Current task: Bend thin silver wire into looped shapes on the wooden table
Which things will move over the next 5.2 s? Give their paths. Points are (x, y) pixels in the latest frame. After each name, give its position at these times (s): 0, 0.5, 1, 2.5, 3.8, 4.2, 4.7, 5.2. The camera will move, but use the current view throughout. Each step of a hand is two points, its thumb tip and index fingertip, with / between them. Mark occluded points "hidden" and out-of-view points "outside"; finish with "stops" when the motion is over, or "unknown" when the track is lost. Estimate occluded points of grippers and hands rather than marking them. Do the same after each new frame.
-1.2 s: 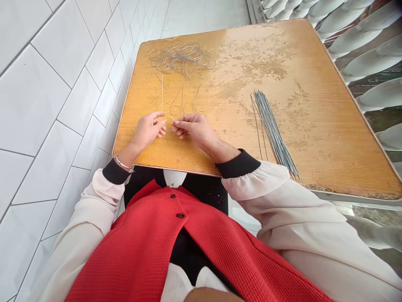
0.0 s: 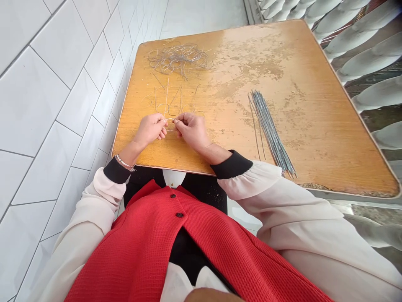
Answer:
thin silver wire: (166, 119) (166, 121) (166, 122) (174, 127) (171, 119) (173, 122) stops
left hand: (163, 123)/(167, 128) (164, 113)/(164, 126) (166, 114)/(163, 125) (175, 129)/(172, 134) (172, 131)/(173, 133) (170, 125)/(172, 128) stops
right hand: (173, 121)/(176, 125) (170, 124)/(174, 128) (173, 124)/(171, 128) (173, 104)/(176, 108) (162, 121)/(173, 122) (166, 117)/(174, 117) (165, 114)/(173, 118) (168, 109)/(175, 114)

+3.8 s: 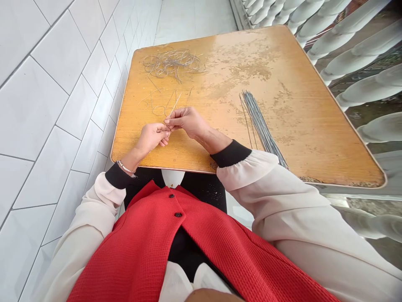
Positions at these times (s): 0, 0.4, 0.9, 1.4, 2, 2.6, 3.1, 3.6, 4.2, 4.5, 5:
thin silver wire: (168, 120) (169, 123) (169, 123) (169, 124) (166, 122) (167, 124) (171, 131) (160, 120) (162, 116) (161, 118) (167, 109)
left hand: (169, 132)/(170, 133) (167, 126)/(169, 129) (166, 125)/(169, 129) (167, 127)/(169, 128) (164, 124)/(168, 127) (166, 128)/(169, 130) (170, 133)/(173, 135) (162, 120)/(162, 124) (162, 116)/(164, 122) (162, 122)/(163, 127) (168, 113)/(165, 119)
right hand: (159, 123)/(169, 123) (163, 119)/(170, 118) (162, 115)/(169, 119) (164, 110)/(171, 115) (160, 121)/(164, 123) (162, 119)/(167, 120) (173, 107)/(173, 108) (170, 112)/(168, 121) (164, 118)/(170, 123) (168, 119)/(169, 123) (175, 111)/(178, 118)

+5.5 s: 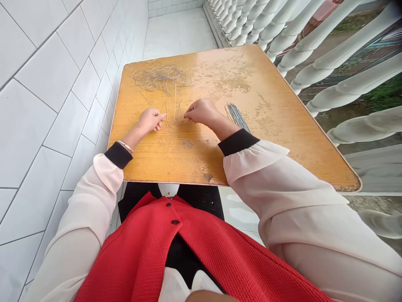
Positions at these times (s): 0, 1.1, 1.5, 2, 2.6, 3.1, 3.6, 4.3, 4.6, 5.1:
thin silver wire: (175, 116) (184, 119) (181, 119) (192, 118) (191, 119) (191, 118) (193, 115) (196, 117) (196, 118) (194, 122)
left hand: (166, 115)/(162, 122) (172, 131)/(176, 124) (172, 134)/(171, 126) (172, 134)/(171, 126) (174, 137)/(173, 126) (187, 140)/(189, 124) (190, 125)/(191, 127) (197, 123)/(195, 120) (194, 122)/(199, 119) (193, 127)/(195, 120)
right hand: (185, 119)/(186, 117) (198, 121)/(193, 121) (193, 119)/(188, 121) (208, 120)/(202, 121) (201, 123)/(198, 121) (200, 118)/(198, 119) (194, 100)/(196, 104) (200, 83)/(206, 88) (199, 86)/(205, 90) (197, 99)/(200, 100)

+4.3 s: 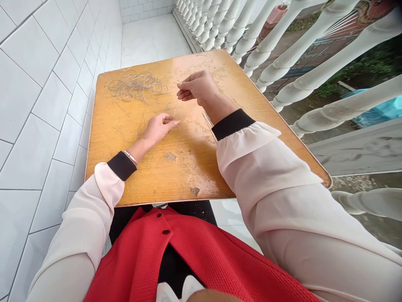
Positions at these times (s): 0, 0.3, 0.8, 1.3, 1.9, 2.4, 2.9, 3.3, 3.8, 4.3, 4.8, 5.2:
thin silver wire: (174, 117) (173, 119) (173, 123) (174, 122) (171, 123) (168, 122) (168, 122) (168, 123) (168, 122) (168, 122) (168, 119) (164, 123)
left hand: (175, 123)/(174, 120) (172, 122)/(176, 119) (172, 127)/(173, 121) (171, 135)/(175, 130) (157, 136)/(160, 128) (161, 137)/(161, 131) (164, 135)/(169, 128) (165, 137)/(169, 127) (161, 131)/(167, 127) (166, 133)/(168, 127) (171, 139)/(175, 130) (171, 140)/(175, 131)
right hand: (173, 85)/(179, 90) (173, 88)/(178, 91) (173, 101)/(176, 102) (173, 104)/(173, 103) (181, 129)/(177, 126) (175, 128)/(172, 124) (171, 129)/(170, 126) (172, 129)/(169, 124) (182, 128)/(181, 128) (182, 127)/(180, 130) (177, 128)/(173, 126) (177, 128)/(176, 129)

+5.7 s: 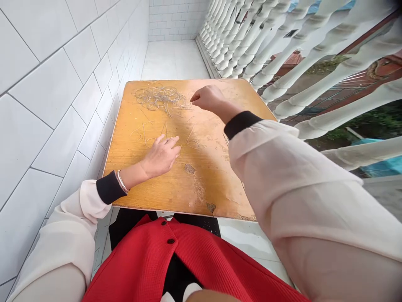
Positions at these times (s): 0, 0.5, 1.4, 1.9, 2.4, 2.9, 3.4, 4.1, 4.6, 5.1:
thin silver wire: hidden (181, 112) (195, 86) (199, 83) (234, 60) (203, 103) (179, 126) (167, 135) (163, 135) (165, 139)
left hand: (176, 154)/(178, 151) (167, 153)/(168, 151) (164, 145)/(165, 135) (187, 117)/(189, 106) (172, 101)/(168, 98) (181, 95)/(180, 99) (160, 92)/(171, 107) (160, 99)/(163, 113) (165, 101)/(162, 118) (168, 112)/(165, 125)
right hand: (194, 104)/(189, 102) (185, 107)/(184, 107) (216, 75)/(205, 73) (222, 66)/(215, 68) (266, 34)/(247, 38) (223, 113)/(224, 105) (184, 139)/(182, 143) (174, 151)/(175, 160) (166, 158)/(162, 159) (168, 155)/(166, 161)

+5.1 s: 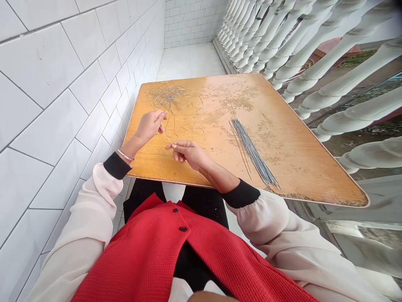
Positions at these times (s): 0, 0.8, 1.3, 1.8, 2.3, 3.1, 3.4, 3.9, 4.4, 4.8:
thin silver wire: (165, 133) (163, 133) (167, 129) (163, 133) (167, 133) (173, 136) (174, 138) (173, 142) (180, 141) (177, 141)
left hand: (167, 111)/(166, 122) (150, 97)/(156, 116) (160, 105)/(160, 117) (150, 106)/(157, 116) (162, 110)/(166, 122) (173, 128)/(169, 132) (174, 126)/(170, 131) (171, 122)/(167, 130) (179, 137)/(175, 136) (177, 129)/(171, 132)
right hand: (167, 145)/(167, 150) (174, 153)/(171, 158) (174, 143)/(175, 138) (174, 138)/(170, 142) (170, 133)/(168, 139) (171, 134)/(174, 140) (172, 138)/(174, 142) (177, 142)/(178, 145) (176, 140)/(181, 146) (174, 144)/(177, 147)

